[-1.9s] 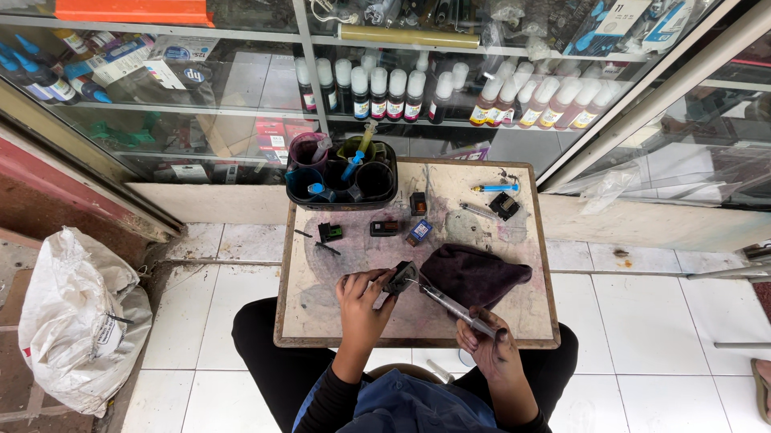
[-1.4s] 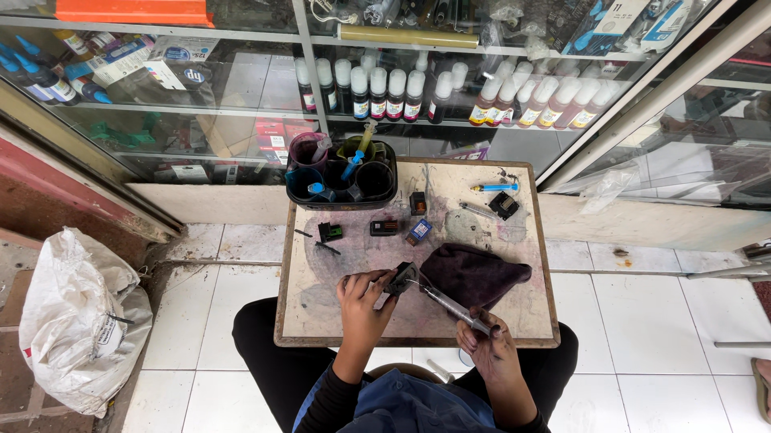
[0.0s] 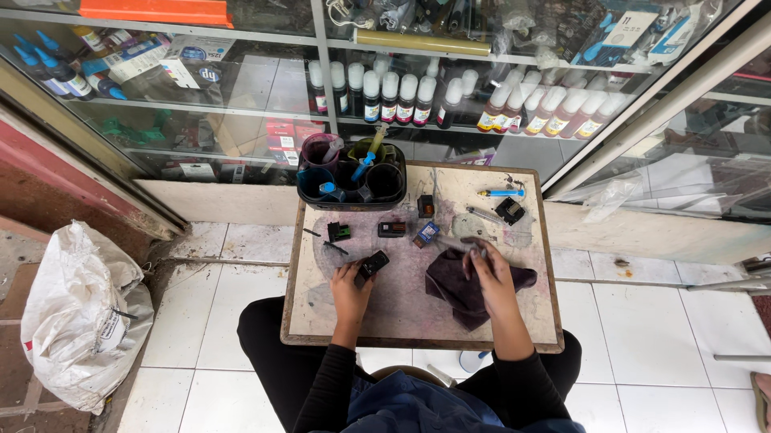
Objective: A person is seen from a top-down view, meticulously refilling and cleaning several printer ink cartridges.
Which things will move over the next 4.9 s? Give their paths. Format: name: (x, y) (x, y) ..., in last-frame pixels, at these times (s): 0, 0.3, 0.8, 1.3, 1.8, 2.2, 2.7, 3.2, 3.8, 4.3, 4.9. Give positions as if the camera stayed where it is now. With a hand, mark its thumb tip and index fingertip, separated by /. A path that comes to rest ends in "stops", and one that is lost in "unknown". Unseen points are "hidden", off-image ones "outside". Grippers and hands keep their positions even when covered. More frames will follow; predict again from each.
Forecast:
black ink cartridge: (373, 263) (373, 263) (369, 263) (365, 263) (365, 263) (365, 263) (365, 263) (370, 264) (374, 261) (378, 264) (392, 266)
large clear syringe with needle: (458, 245) (437, 194) (404, 194) (402, 194) (400, 196) (402, 197) (425, 199) (458, 224) (446, 326) (471, 303) (503, 299)
left hand: (375, 274)/(365, 260) (381, 268)/(363, 247) (397, 183)/(406, 194) (396, 182)/(404, 194) (396, 185)/(405, 195) (396, 185)/(408, 194) (387, 210)/(393, 230) (375, 275)/(359, 261) (379, 271)/(366, 260) (382, 275)/(369, 263) (393, 277)/(382, 261)
right hand: (474, 250)/(467, 236) (448, 204)/(442, 191) (406, 194)/(401, 181) (401, 193)/(404, 186) (397, 201)/(400, 193) (402, 209)/(402, 192) (449, 200)/(441, 204) (502, 225)/(482, 235) (433, 353)/(438, 326) (473, 322)/(479, 305) (525, 321)/(516, 299)

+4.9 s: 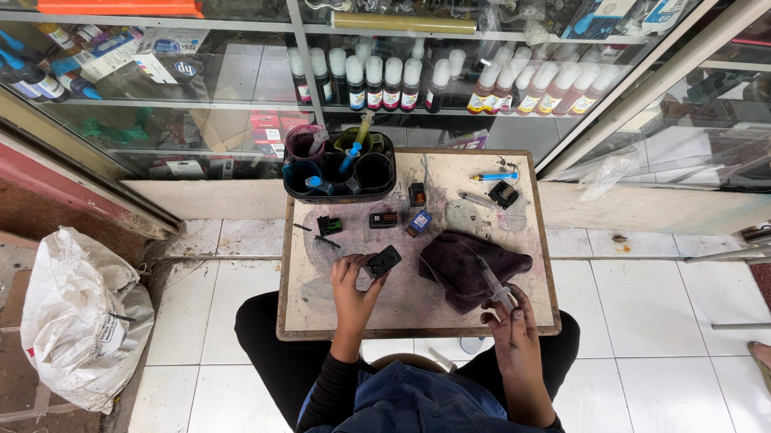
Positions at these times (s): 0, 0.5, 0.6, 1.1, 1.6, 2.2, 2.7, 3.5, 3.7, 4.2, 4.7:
black ink cartridge: (382, 262) (392, 270) (394, 272) (398, 278) stops
large clear syringe with needle: (498, 289) (469, 310) (465, 315) (460, 313) (459, 310) (457, 313) (453, 313) (452, 312) (451, 311) (449, 310) (445, 307)
left hand: (385, 272)/(373, 256) (391, 281)/(385, 265) (392, 281)/(386, 265) (395, 286)/(392, 269) stops
right hand: (519, 310)/(510, 287) (512, 348)/(482, 308) (512, 345)/(476, 314) (506, 342)/(470, 314) (503, 333)/(466, 305) (498, 335)/(463, 310) (487, 336)/(457, 311) (482, 328)/(454, 316) (481, 328)/(456, 312) (480, 329)/(460, 313) (473, 327)/(457, 318)

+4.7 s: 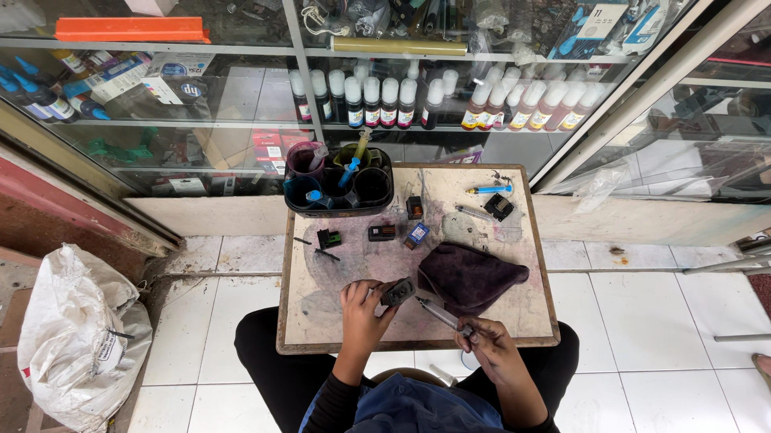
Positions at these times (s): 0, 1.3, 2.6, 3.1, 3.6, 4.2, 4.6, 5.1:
black ink cartridge: (399, 292) hidden hidden hidden (378, 268) (375, 271) (377, 264) (389, 268)
large clear syringe with needle: (445, 318) (394, 198) (396, 199) (401, 211) (412, 223) (525, 278) (456, 300) (467, 311)
left hand: (397, 300)/(390, 284) (380, 185)/(387, 201) (392, 181)/(393, 193) (395, 192)/(397, 204) (391, 283)/(369, 249) (380, 282)/(364, 270) (381, 275)/(368, 265) (384, 281)/(380, 261)
right hand: (472, 337)/(456, 329) (395, 199)/(389, 186) (400, 215)/(400, 200) (399, 230)/(400, 201) (423, 240)/(424, 217) (566, 277)/(534, 278) (436, 321)/(449, 296) (518, 346)/(476, 313)

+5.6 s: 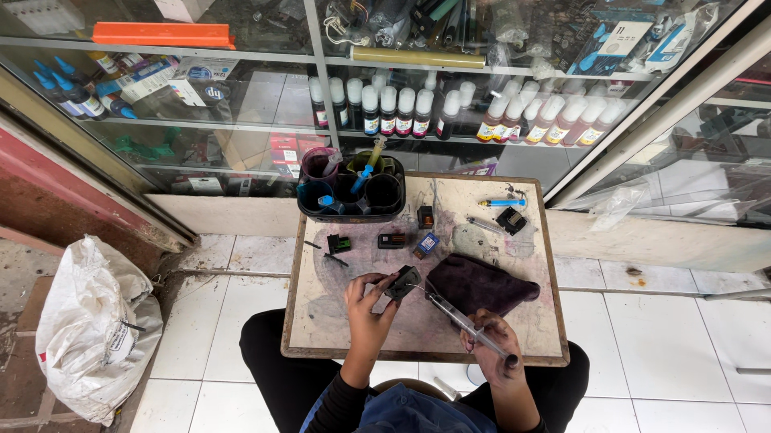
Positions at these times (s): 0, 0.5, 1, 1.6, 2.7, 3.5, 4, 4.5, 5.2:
black ink cartridge: (404, 283) (403, 285) (404, 286) (409, 291) (409, 293) (394, 284) (386, 273) hidden hidden
large clear syringe with needle: (467, 325) (455, 329) (461, 329) (461, 326) (457, 325) (461, 312) (478, 279) (423, 198) (404, 202)
left hand: (397, 296)/(395, 275) (397, 300)/(396, 277) (398, 301)/(396, 278) (404, 302)/(403, 282) (403, 303)/(403, 283) (395, 295)/(386, 277) (387, 282)/(371, 273) (411, 208)/(414, 210) (397, 191)/(409, 202)
right hand: (514, 363)/(477, 326) (493, 369)/(461, 332) (500, 359)/(461, 330) (495, 355)/(466, 334) (488, 348)/(468, 333) (465, 336)/(467, 319) (474, 276)/(472, 270) (430, 202)/(431, 187) (400, 204)/(402, 197)

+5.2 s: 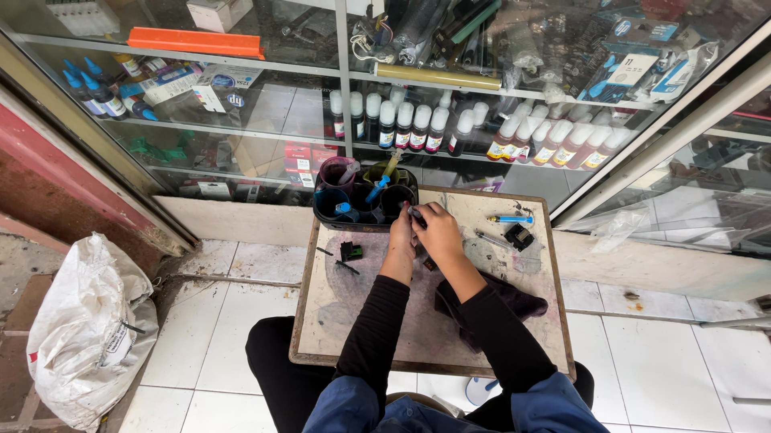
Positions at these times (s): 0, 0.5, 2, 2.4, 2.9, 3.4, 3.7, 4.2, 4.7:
black ink cartridge: hidden hidden (397, 277) (394, 280) (396, 281) (392, 275) (393, 275) (412, 284) (412, 283)
large clear syringe with needle: (414, 214) (412, 217) (489, 292) (554, 313) (461, 336) (476, 321) (521, 313) (450, 338) (440, 340)
left hand: (407, 204)/(418, 215) (407, 203)/(416, 214) (402, 283)/(375, 257) (396, 294)/(380, 281) (395, 292)/(383, 280) (397, 290)/(385, 281) (395, 288)/(386, 272) (408, 296)/(404, 278) (408, 296)/(404, 277)
right hand: (413, 216)/(416, 208) (414, 225)/(416, 211) (524, 290)/(493, 289) (577, 323)/(566, 312) (438, 361)/(453, 341) (465, 346)/(473, 325) (541, 334)/(528, 314) (457, 394)/(443, 353) (447, 404)/(432, 361)

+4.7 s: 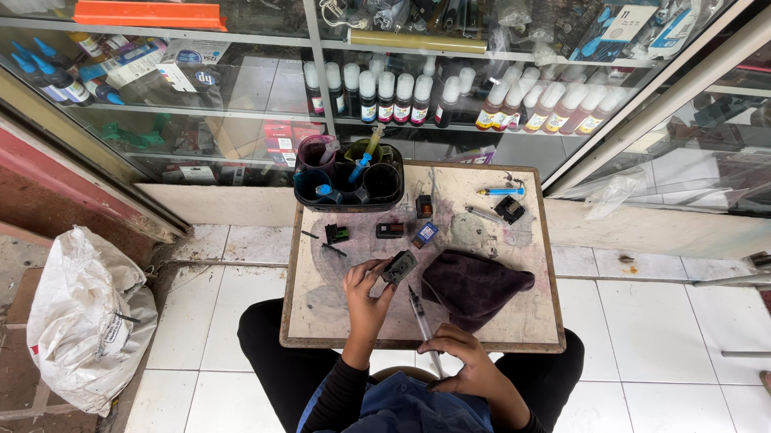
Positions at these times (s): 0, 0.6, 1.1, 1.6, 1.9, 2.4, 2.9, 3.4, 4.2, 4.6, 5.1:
black ink cartridge: (399, 267) (403, 270) (401, 271) (403, 273) (403, 273) (404, 274) (406, 278) (405, 280) (372, 259) (375, 256) hidden
large clear syringe with needle: (425, 327) (447, 317) (448, 314) (446, 320) (444, 321) (443, 318) (442, 314) (446, 313) (476, 260) (464, 200) (406, 191)
left hand: (395, 280)/(390, 262) (398, 283)/(396, 265) (398, 284)/(395, 265) (399, 287)/(396, 268) (399, 287)/(397, 268) (400, 287)/(397, 269) (402, 290)/(399, 271) (402, 292)/(399, 272) (375, 268)/(360, 258) (389, 247)/(380, 236) (402, 179)/(409, 189)
right hand: (434, 393)/(419, 349) (473, 355)/(444, 321) (477, 344)/(448, 323) (468, 352)/(444, 327) (466, 352)/(442, 326) (461, 348)/(443, 327) (459, 339)/(449, 325) (464, 341)/(450, 318) (492, 254)/(484, 253) (468, 202)/(466, 189) (409, 187)/(408, 177)

